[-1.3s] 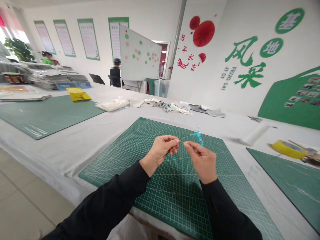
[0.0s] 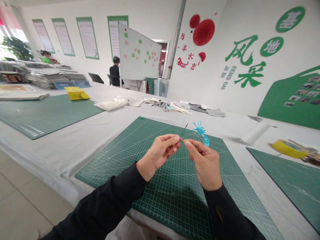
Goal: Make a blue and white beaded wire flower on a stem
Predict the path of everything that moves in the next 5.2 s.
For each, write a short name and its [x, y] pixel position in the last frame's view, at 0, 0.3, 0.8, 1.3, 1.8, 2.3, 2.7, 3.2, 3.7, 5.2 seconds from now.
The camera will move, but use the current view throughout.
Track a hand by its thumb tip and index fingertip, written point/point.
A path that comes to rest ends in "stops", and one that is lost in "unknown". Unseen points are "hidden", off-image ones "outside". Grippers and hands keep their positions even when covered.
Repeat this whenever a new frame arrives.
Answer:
blue and white beaded wire flower with stem: [199, 131] [197, 131] [186, 126] [184, 125] [182, 124] [181, 125] [196, 144] [186, 131] [189, 137] [200, 185]
left hand: [181, 138]/[181, 141] [182, 138]/[181, 141] [182, 140]/[181, 141] [185, 141]/[181, 142] [185, 142]/[182, 143] [184, 142]/[180, 144] [181, 144]/[179, 144] [183, 142]/[178, 143] [176, 143]/[176, 143] [185, 168]/[184, 168]
right hand: [186, 143]/[184, 141] [186, 143]/[184, 141] [187, 143]/[184, 141] [187, 144]/[185, 143] [186, 145]/[185, 143] [185, 145]/[184, 145] [185, 145]/[185, 149] [183, 144]/[181, 143] [183, 147]/[182, 149] [205, 133]/[203, 133]

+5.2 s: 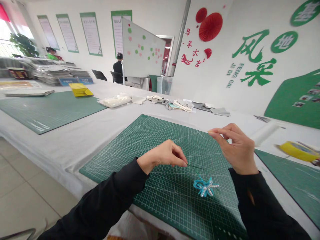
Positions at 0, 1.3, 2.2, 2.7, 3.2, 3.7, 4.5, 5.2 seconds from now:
blue and white beaded wire flower with stem: [204, 185] [191, 114] [180, 118] [184, 120] [182, 117] [183, 114] [185, 118] [189, 128]
left hand: [188, 167]/[188, 167] [185, 125]/[180, 127] [178, 125]/[176, 128] [181, 128]/[180, 130] [180, 127]/[179, 128] [180, 127]/[179, 130] [180, 130]/[177, 132] [175, 134]/[173, 134]
right hand: [210, 132]/[208, 132] [203, 132]/[201, 133] [220, 158]/[217, 158] [207, 135]/[205, 124] [199, 132]/[196, 134] [200, 138]/[194, 137] [196, 145]/[189, 147] [200, 149]/[193, 148]

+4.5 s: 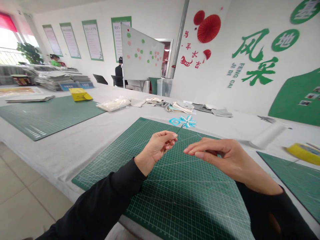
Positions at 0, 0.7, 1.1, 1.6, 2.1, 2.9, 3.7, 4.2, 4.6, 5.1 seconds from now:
blue and white beaded wire flower with stem: [183, 123] [188, 134] [191, 141] [193, 159] [200, 178] [201, 148] [189, 128] [196, 135] [195, 134] [187, 127]
left hand: [178, 136]/[175, 138] [173, 140]/[171, 140] [173, 142]/[172, 143] [176, 150]/[177, 151] [184, 163]/[183, 162] [190, 158]/[186, 159] [183, 142]/[182, 141] [185, 142]/[182, 143] [185, 142]/[183, 143] [179, 139]/[179, 138]
right hand: [194, 154]/[187, 156] [199, 159]/[192, 157] [203, 157]/[195, 153] [213, 145]/[205, 141] [216, 132]/[209, 129] [203, 131]/[202, 130] [187, 143]/[184, 144] [190, 145]/[191, 143] [186, 146]/[179, 143] [195, 136]/[194, 144]

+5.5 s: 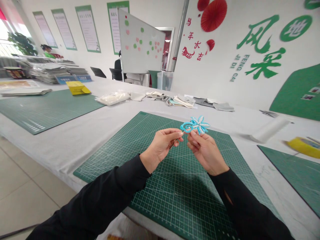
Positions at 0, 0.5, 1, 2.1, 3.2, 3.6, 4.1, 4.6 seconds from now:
blue and white beaded wire flower with stem: [194, 126] [197, 126] [196, 128] [199, 129] [201, 129] [202, 128] [202, 129] [206, 132]
right hand: [190, 131]/[188, 135] [187, 132]/[186, 136] [185, 134]/[187, 138] stops

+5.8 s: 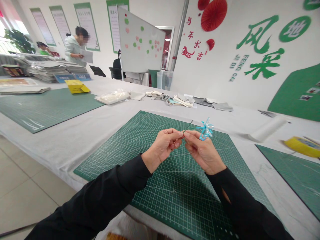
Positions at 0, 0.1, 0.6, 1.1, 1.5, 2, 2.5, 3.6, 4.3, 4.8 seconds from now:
blue and white beaded wire flower with stem: [205, 130] [202, 127] [193, 120] [188, 117] [186, 115] [192, 123] [203, 144] [218, 165] [206, 133] [206, 134]
left hand: [185, 134]/[181, 138] [184, 133]/[181, 136] [180, 130]/[179, 131] [176, 126]/[175, 127] [175, 125]/[174, 127] [177, 130]/[178, 132] [183, 141]/[183, 142] [196, 158]/[193, 158] [188, 140]/[186, 142] [189, 141]/[187, 145]
right hand: [185, 133]/[185, 135] [186, 132]/[184, 133] [193, 129]/[189, 128] [197, 129]/[192, 128] [204, 132]/[199, 133] [227, 128]/[222, 130] [227, 125]/[220, 125] [206, 125]/[207, 130] [193, 140]/[193, 143] [189, 137]/[199, 144]

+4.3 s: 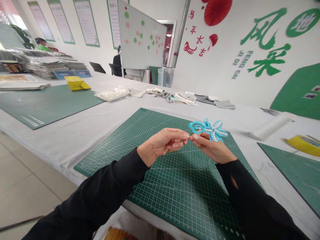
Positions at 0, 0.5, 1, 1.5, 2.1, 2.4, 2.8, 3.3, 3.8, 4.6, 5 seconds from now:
blue and white beaded wire flower with stem: [208, 130] [208, 132] [205, 128] [200, 120] [195, 118] [190, 115] [190, 119] [199, 130] [210, 161] [195, 117] [191, 113]
left hand: [189, 137]/[187, 140] [190, 138]/[188, 142] [187, 133]/[185, 135] [184, 128]/[184, 131] [179, 125]/[179, 125] [176, 124]/[177, 124] [176, 125]/[176, 127] [181, 133]/[182, 134] [189, 151]/[190, 151] [181, 128]/[182, 130] [181, 127]/[181, 130]
right hand: [194, 137]/[194, 140] [190, 134]/[200, 141] [194, 134]/[201, 139] [193, 134]/[197, 138] [200, 127]/[194, 128] [205, 129]/[200, 132] [209, 140]/[203, 143] [219, 130]/[210, 130] [230, 118]/[220, 117] [207, 126]/[211, 138] [215, 121]/[219, 137]

